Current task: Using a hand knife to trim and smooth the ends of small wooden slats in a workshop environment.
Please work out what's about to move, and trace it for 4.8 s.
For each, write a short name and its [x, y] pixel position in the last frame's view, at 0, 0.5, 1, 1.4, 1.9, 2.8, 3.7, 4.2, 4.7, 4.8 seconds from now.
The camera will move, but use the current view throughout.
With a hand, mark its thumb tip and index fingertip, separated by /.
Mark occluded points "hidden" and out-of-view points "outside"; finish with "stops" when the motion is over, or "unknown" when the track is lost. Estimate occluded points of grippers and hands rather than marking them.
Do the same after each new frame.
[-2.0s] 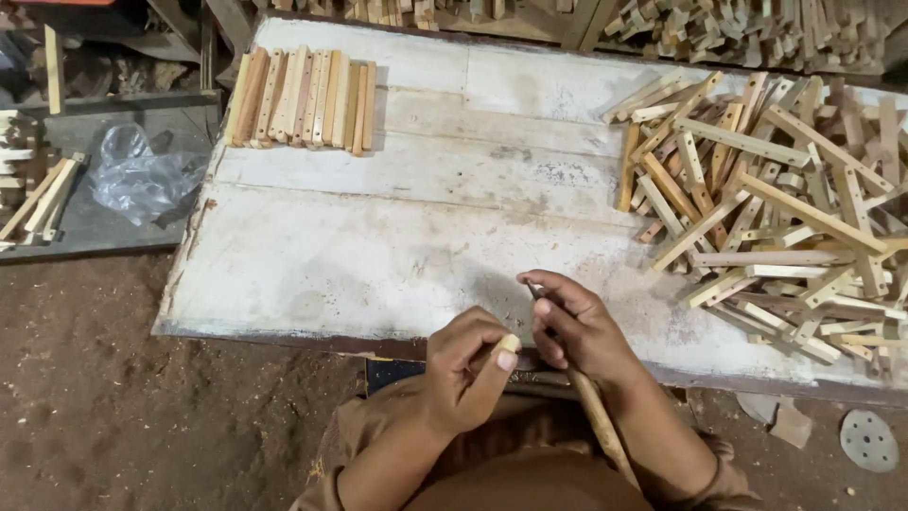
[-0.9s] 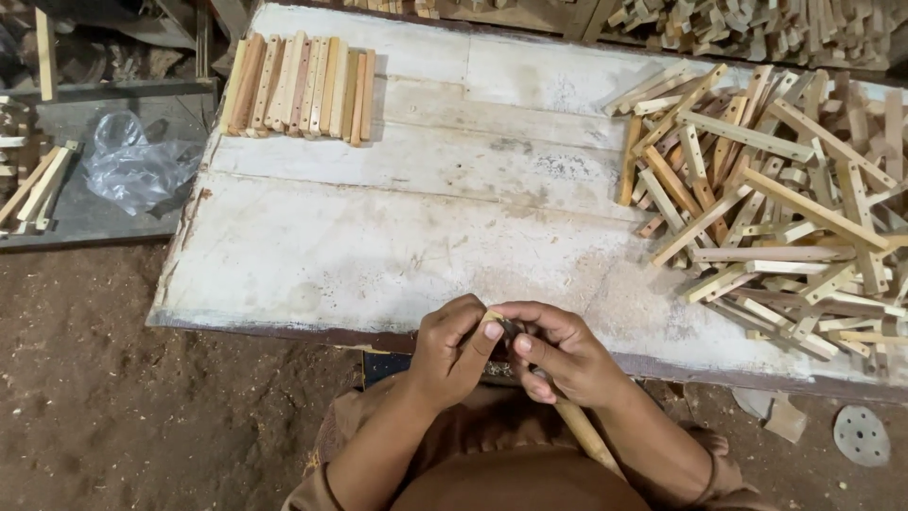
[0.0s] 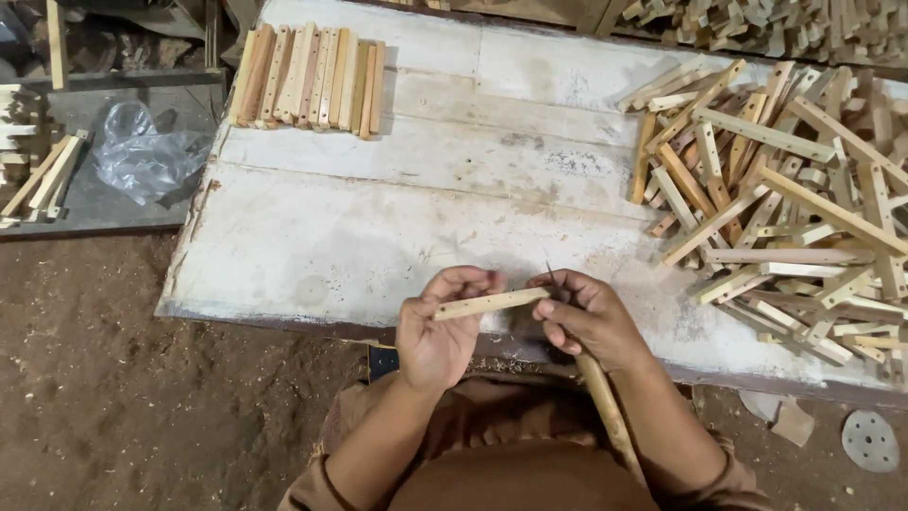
long wooden-handled knife: [593, 376] [586, 386] [576, 396] [578, 397] [575, 402] stops
pale yellow drilled wooden slat: [491, 302] [498, 341] [509, 301] [513, 306] [514, 311] [501, 315] stops
left hand: [433, 297]/[480, 270] [521, 329]/[513, 291] [511, 312]/[512, 284] [513, 323]/[509, 290] [511, 315]/[517, 317] [502, 310]/[498, 323] [491, 312]/[509, 331] [498, 313]/[513, 332] [504, 319]/[517, 328] [503, 321]/[517, 326]
right hand: [542, 305]/[534, 286] [543, 303]/[526, 281] [533, 329]/[520, 295] [534, 331]/[519, 299] [540, 337]/[519, 300] [531, 330]/[510, 302] [524, 338]/[503, 311] [528, 339]/[508, 310] [528, 338]/[512, 315] [532, 336]/[515, 316]

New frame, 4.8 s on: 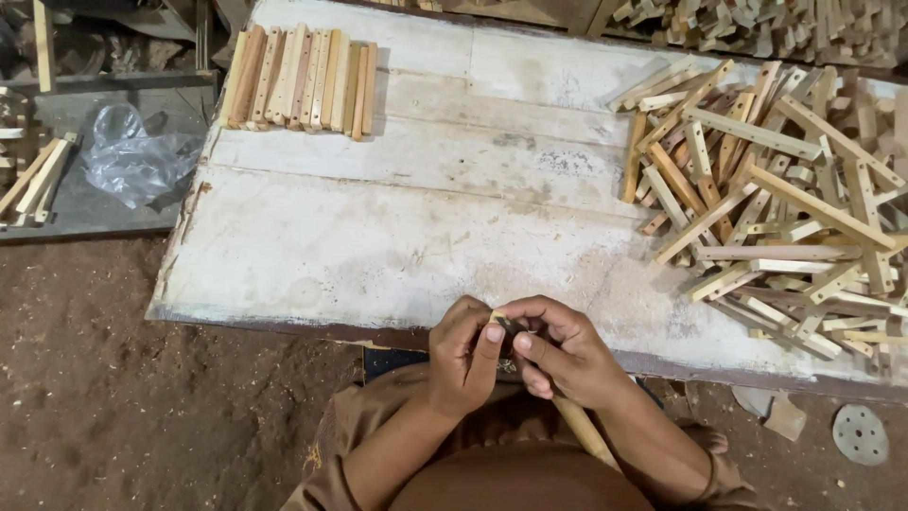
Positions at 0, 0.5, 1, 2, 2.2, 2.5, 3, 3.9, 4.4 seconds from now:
long wooden-handled knife: [562, 405] [565, 398] [562, 397] [540, 280] [480, 192] [418, 142] [453, 145] [728, 395] [651, 376]
pale yellow drilled wooden slat: [495, 321] [492, 306] [490, 314] [452, 252] [386, 167] [351, 87] stops
light tan drilled wooden slat: [705, 223] [705, 223] [705, 223] [705, 223] [705, 223] [705, 223] [705, 223] [708, 228] [579, 330]
left hand: [495, 322]/[508, 327] [477, 301]/[497, 309] [490, 313]/[497, 323] [450, 303]/[447, 285] [390, 219]/[381, 205] [353, 138]/[350, 140] [392, 142]/[366, 139] [706, 243]/[696, 230] [599, 322]/[605, 297]
right hand: [524, 337]/[507, 316] [525, 335]/[504, 297] [518, 329]/[499, 306] [465, 205]/[464, 142] [395, 104]/[404, 51] [363, 61]/[381, 26] [360, 18]/[395, 10] [763, 287]/[726, 246] [632, 273]/[607, 246]

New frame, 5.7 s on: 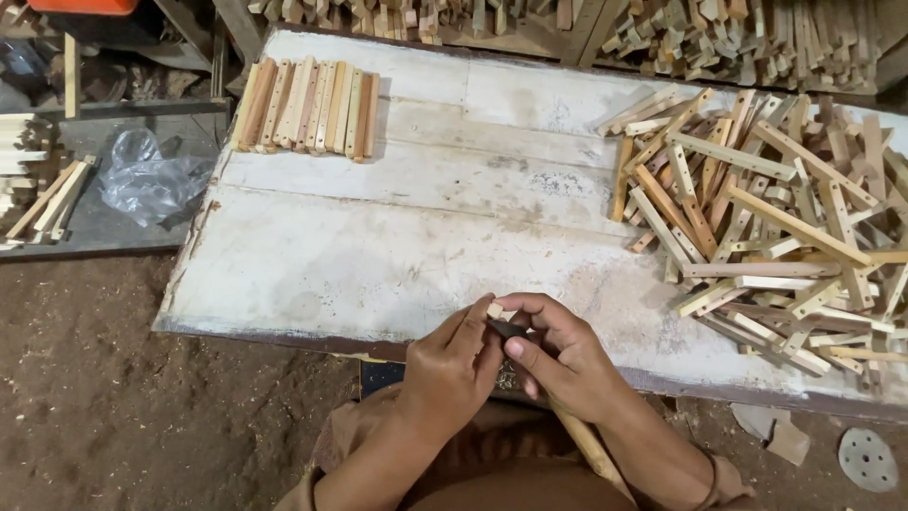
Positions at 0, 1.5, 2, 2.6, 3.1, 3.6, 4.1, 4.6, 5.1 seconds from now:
long wooden-handled knife: [563, 414] [564, 423] [560, 418] [578, 400] [557, 412] [568, 402] [570, 403] [555, 409] [561, 407]
light tan drilled wooden slat: [495, 317] [495, 325] [492, 330] [482, 319] [490, 323] [501, 345] [495, 331] [491, 319] [490, 324]
left hand: [496, 334]/[488, 297] [493, 327]/[491, 331] [491, 334]/[487, 338] [467, 320]/[495, 315] [488, 327]/[490, 330] [501, 348]/[504, 351] [483, 332]/[509, 332] [485, 313]/[498, 336] [485, 320]/[501, 339]
right hand: [511, 343]/[498, 307] [513, 352]/[492, 315] [511, 354]/[489, 326] [540, 330]/[518, 294] [509, 347]/[488, 317] [523, 328]/[500, 304] [529, 327]/[507, 302] [512, 343]/[491, 311] [521, 345]/[501, 310]

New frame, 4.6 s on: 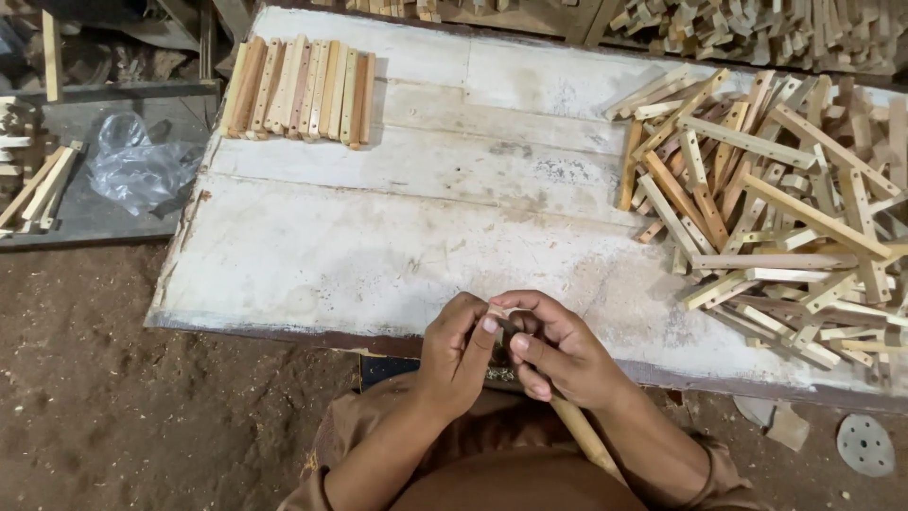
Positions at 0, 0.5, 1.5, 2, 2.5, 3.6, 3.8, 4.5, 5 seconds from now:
long wooden-handled knife: [562, 407] [568, 406] [567, 411] [568, 406] [562, 398] [568, 407] [569, 407] [569, 405] [582, 397]
light tan drilled wooden slat: [495, 315] [494, 320] [502, 320] [497, 319] [444, 321] [505, 309] [509, 311] [508, 311] [502, 306]
left hand: [489, 309]/[503, 332] [489, 317]/[506, 336] [488, 322]/[494, 321] [488, 320]/[495, 326] [378, 280]/[409, 306] [505, 323]/[508, 294] [508, 324]/[510, 298] [509, 326]/[501, 297] [501, 318]/[514, 295]
right hand: [517, 339]/[495, 306] [527, 341]/[505, 304] [522, 345]/[504, 309] [524, 336]/[504, 315] [513, 330]/[499, 308] [526, 337]/[512, 301] [526, 333]/[513, 303] [524, 336]/[508, 303] [546, 313]/[531, 290]

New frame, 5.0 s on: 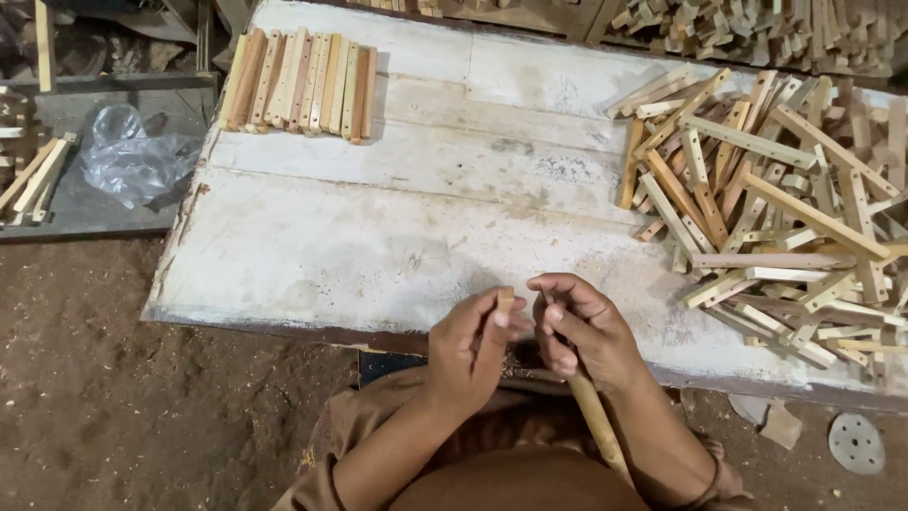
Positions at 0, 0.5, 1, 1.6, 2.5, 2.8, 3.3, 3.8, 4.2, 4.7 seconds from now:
long wooden-handled knife: [585, 393] [567, 398] [564, 404] [559, 404] [557, 402] [555, 404] [562, 396] [556, 398] [554, 399] [562, 396]
light tan drilled wooden slat: [505, 302] [503, 306] [501, 313] [491, 316] [479, 309] [486, 314] [488, 326] [482, 306] [484, 312] [491, 315]
left hand: [504, 314]/[517, 291] [496, 307]/[498, 305] [496, 318]/[496, 319] [491, 319]/[485, 326] [477, 306]/[497, 317] [486, 313]/[499, 324] [488, 322]/[502, 328] [479, 307]/[488, 329] [482, 309]/[484, 340] [492, 311]/[501, 341]
right hand: [549, 309]/[534, 287] [522, 326]/[507, 295] [525, 334]/[507, 303] [512, 335]/[493, 310] [513, 333]/[494, 298] [510, 336]/[493, 307] [521, 321]/[501, 302] [515, 328]/[494, 294] [510, 332]/[491, 305] [522, 324]/[503, 301]

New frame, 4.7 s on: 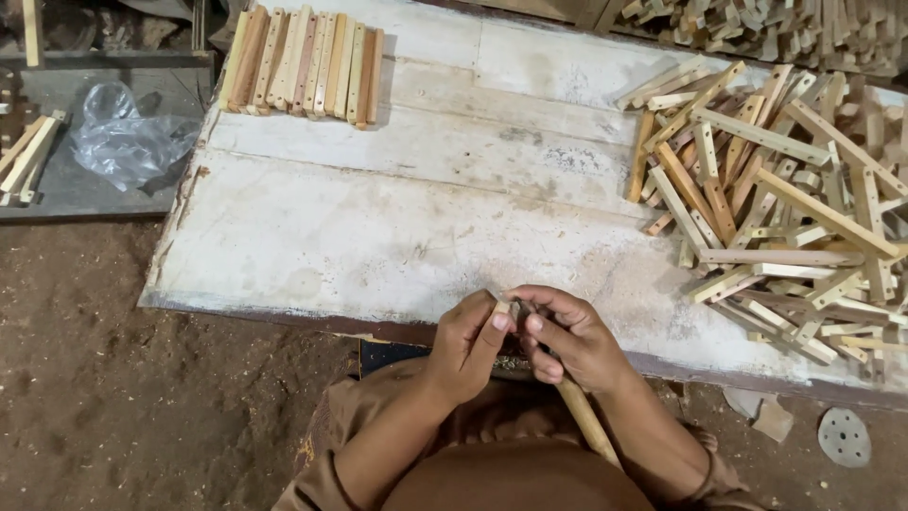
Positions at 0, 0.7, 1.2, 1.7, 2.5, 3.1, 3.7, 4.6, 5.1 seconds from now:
long wooden-handled knife: [570, 392] [565, 400] [586, 391] [540, 301] [420, 135] [639, 356] [739, 412] [578, 408] [571, 420]
light tan drilled wooden slat: [502, 309] [490, 312] [484, 358] [453, 253] [358, 65] [369, 76] stops
pinkish wooden slat: [773, 255] [773, 255] [773, 255] [773, 255] [773, 255] [773, 255] [776, 261] [506, 314] [500, 324]
left hand: [505, 306]/[512, 336] [486, 311]/[499, 324] [489, 310]/[509, 318] [449, 280]/[448, 260] [363, 121]/[357, 124] [581, 241]/[567, 233] [663, 247]/[666, 243] [504, 322]/[499, 298] [505, 323]/[495, 316]
right hand: [531, 319]/[513, 296] [524, 333]/[507, 294] [553, 309]/[525, 278] [469, 226]/[475, 153] [369, 44]/outside [624, 228]/[563, 209] [789, 300]/[721, 263] [530, 335]/[507, 296] [520, 351]/[501, 311]

